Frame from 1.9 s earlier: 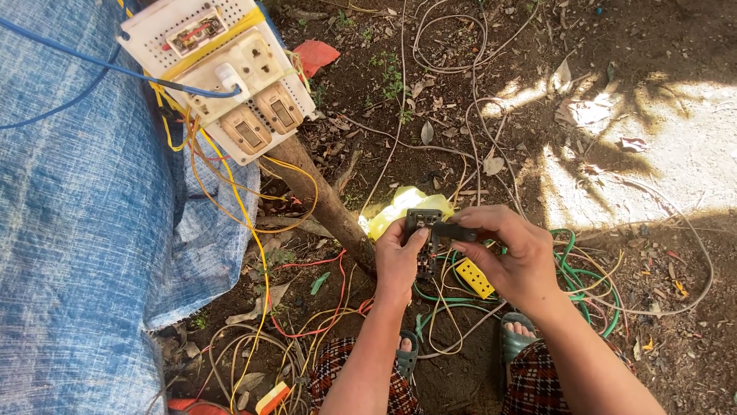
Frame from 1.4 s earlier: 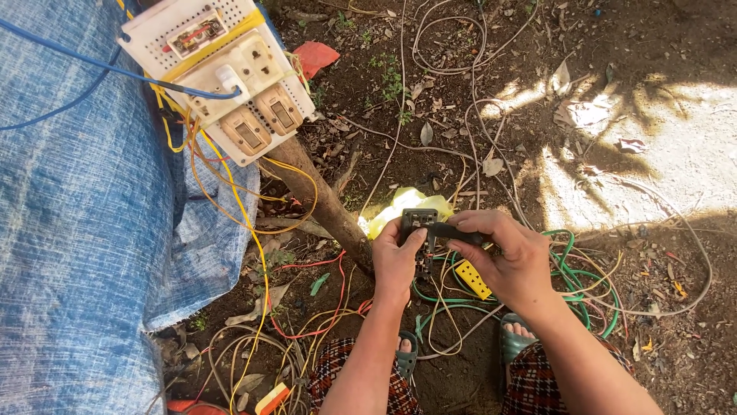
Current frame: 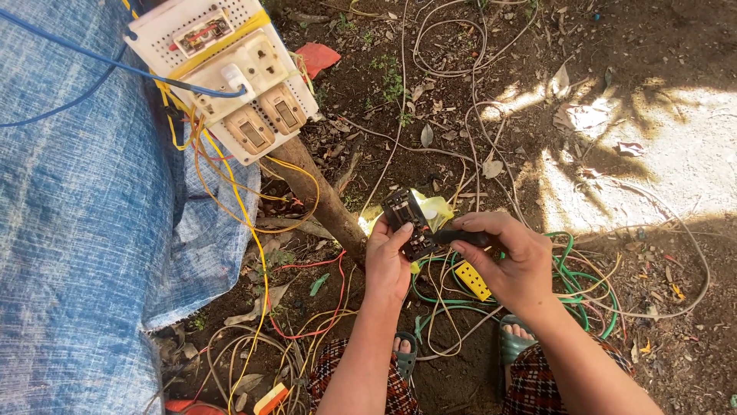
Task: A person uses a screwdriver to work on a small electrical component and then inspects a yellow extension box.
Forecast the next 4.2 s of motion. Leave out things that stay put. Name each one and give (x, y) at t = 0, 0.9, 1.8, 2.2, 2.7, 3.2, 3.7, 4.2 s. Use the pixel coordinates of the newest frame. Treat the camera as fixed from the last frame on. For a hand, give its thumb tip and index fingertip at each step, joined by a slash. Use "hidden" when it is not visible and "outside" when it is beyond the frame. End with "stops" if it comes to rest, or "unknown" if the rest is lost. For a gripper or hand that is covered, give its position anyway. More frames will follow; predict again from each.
black-handled screwdriver: (456, 237) (451, 242) (452, 264) (453, 238) stops
left hand: (407, 226)/(398, 212) (411, 227)/(400, 212) (409, 228)/(394, 212) (416, 233)/(399, 210) (421, 235)/(403, 209) (422, 238)/(406, 210) (420, 239)/(406, 212) (426, 244)/(408, 215)
right hand: (454, 241)/(469, 225) (444, 245)/(451, 233) (441, 270)/(428, 263) (453, 246)/(458, 228) (457, 245)/(462, 216) (460, 244)/(460, 218) (460, 240)/(459, 223) (460, 238)/(464, 216)

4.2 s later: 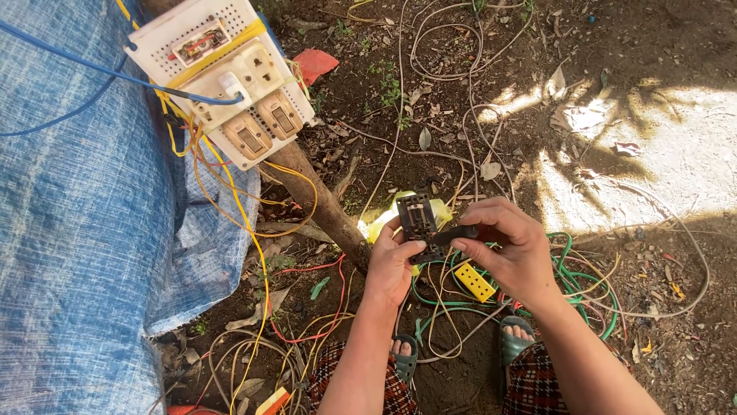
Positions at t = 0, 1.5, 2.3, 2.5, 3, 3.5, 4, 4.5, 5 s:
left hand: (425, 245)/(407, 217) (411, 238)/(408, 222) (419, 240)/(415, 223) (417, 244)/(414, 225) (415, 244)/(411, 224) (412, 244)/(408, 224) stops

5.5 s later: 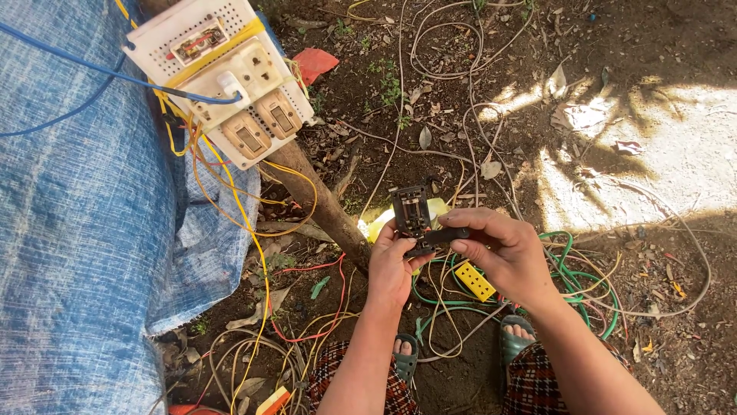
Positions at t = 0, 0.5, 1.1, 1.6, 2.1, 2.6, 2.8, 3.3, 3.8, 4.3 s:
right hand: (454, 244)/(449, 222) (454, 244)/(453, 223) (457, 239)/(448, 220) (455, 244)/(451, 217) (454, 245)/(447, 220) (447, 248)/(448, 224) (445, 251)/(453, 227) (445, 252)/(453, 222) (448, 249)/(449, 226) (442, 255)/(449, 233)

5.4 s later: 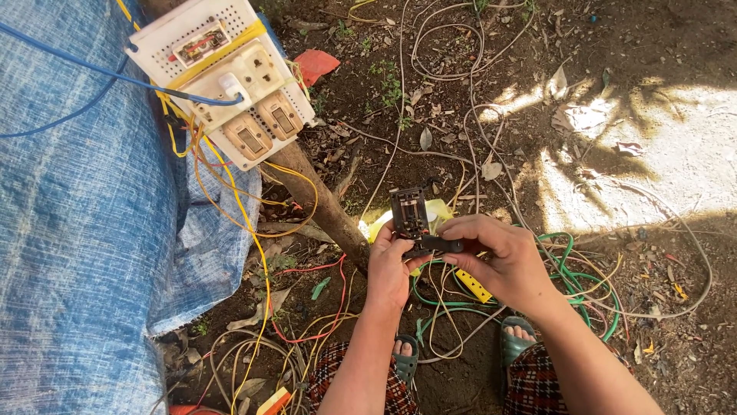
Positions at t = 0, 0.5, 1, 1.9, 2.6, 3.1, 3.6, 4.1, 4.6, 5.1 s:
black electrical socket base: (410, 220) (410, 220) (409, 220) (407, 220) (404, 219) (392, 226) (389, 240) (393, 260) (384, 240) (380, 251)
black-handled screwdriver: (442, 244) (444, 243) (445, 244) (456, 230) (452, 236) (489, 217) (482, 252) (452, 277) (437, 273) (444, 259)
left hand: (407, 243)/(405, 224) (407, 243)/(405, 223) (405, 243)/(404, 222) (402, 242)/(401, 221) (400, 242)/(398, 221) (389, 248)/(386, 223) (372, 243)/(378, 224) (376, 250)/(384, 228) (369, 254)/(349, 209) (370, 292)/(345, 226)
right hand: (444, 256)/(448, 233) (443, 255)/(451, 234) (443, 254)/(451, 235) (458, 238)/(474, 220) (449, 246)/(458, 226) (524, 207)/(523, 203) (487, 205)/(476, 209) (424, 243)/(417, 241) (418, 230)/(412, 226) (423, 244)/(409, 222)

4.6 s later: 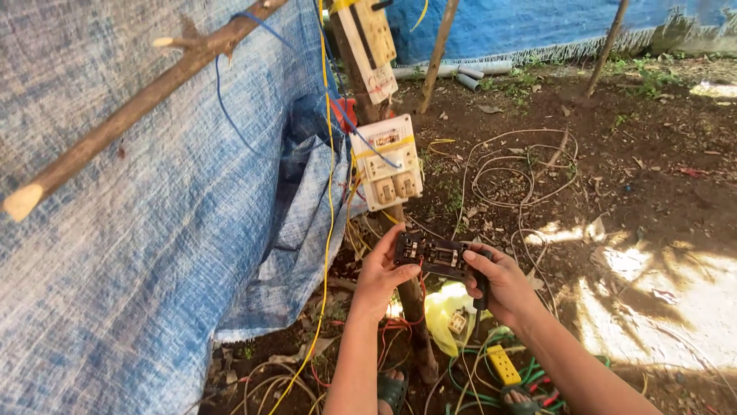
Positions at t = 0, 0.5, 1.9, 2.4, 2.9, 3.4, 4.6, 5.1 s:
black electrical socket base: (434, 257) (434, 264) (376, 220) (377, 222) (389, 229) (365, 201) (380, 190) (379, 190)
black-handled screwdriver: (480, 295) (492, 280) (546, 238) (524, 228) (471, 230) (479, 226) stops
left hand: (421, 266)/(404, 225) (421, 299)/(407, 237) (369, 250)/(355, 208) (369, 251)/(360, 209) (381, 251)/(374, 210) (367, 221)/(343, 187) (376, 211)/(351, 184) (377, 212)/(353, 186)
right hand: (468, 252)/(460, 249) (474, 263)/(462, 242) (530, 250)/(519, 220) (501, 233)/(491, 217) (449, 240)/(447, 226) (452, 235)/(447, 222) stops

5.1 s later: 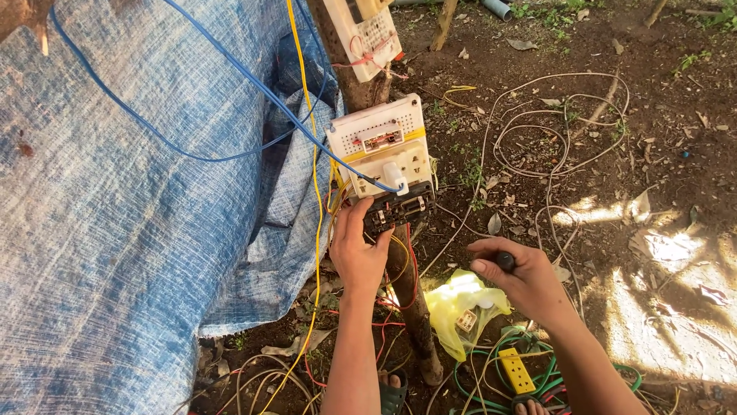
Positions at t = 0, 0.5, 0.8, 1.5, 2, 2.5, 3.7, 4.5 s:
black electrical socket base: (398, 207) (399, 209) (396, 209) (387, 205) (386, 292) (401, 327) (467, 346) (461, 350)
black-handled screwdriver: (503, 261) (507, 261) (511, 263) (523, 251) (524, 268) hidden hidden hidden
yellow extension box cover: (516, 370) (516, 370) (516, 370) (516, 370) (516, 370) (536, 315) (565, 354) (520, 356)
left hand: (392, 230)/(372, 201) (393, 231)/(371, 202) (392, 232)/(368, 201) (381, 221)/(356, 193) (390, 329)/(353, 277) (394, 373)/(364, 308) (447, 377)/(443, 311) (462, 386)/(465, 318)
right hand: (474, 265)/(469, 252) (478, 265)/(473, 252) (481, 267)/(476, 254) (490, 254)/(488, 241) (513, 272)/(520, 271) (533, 338)/(559, 317) (587, 388)/(589, 331) (549, 390)/(545, 335)

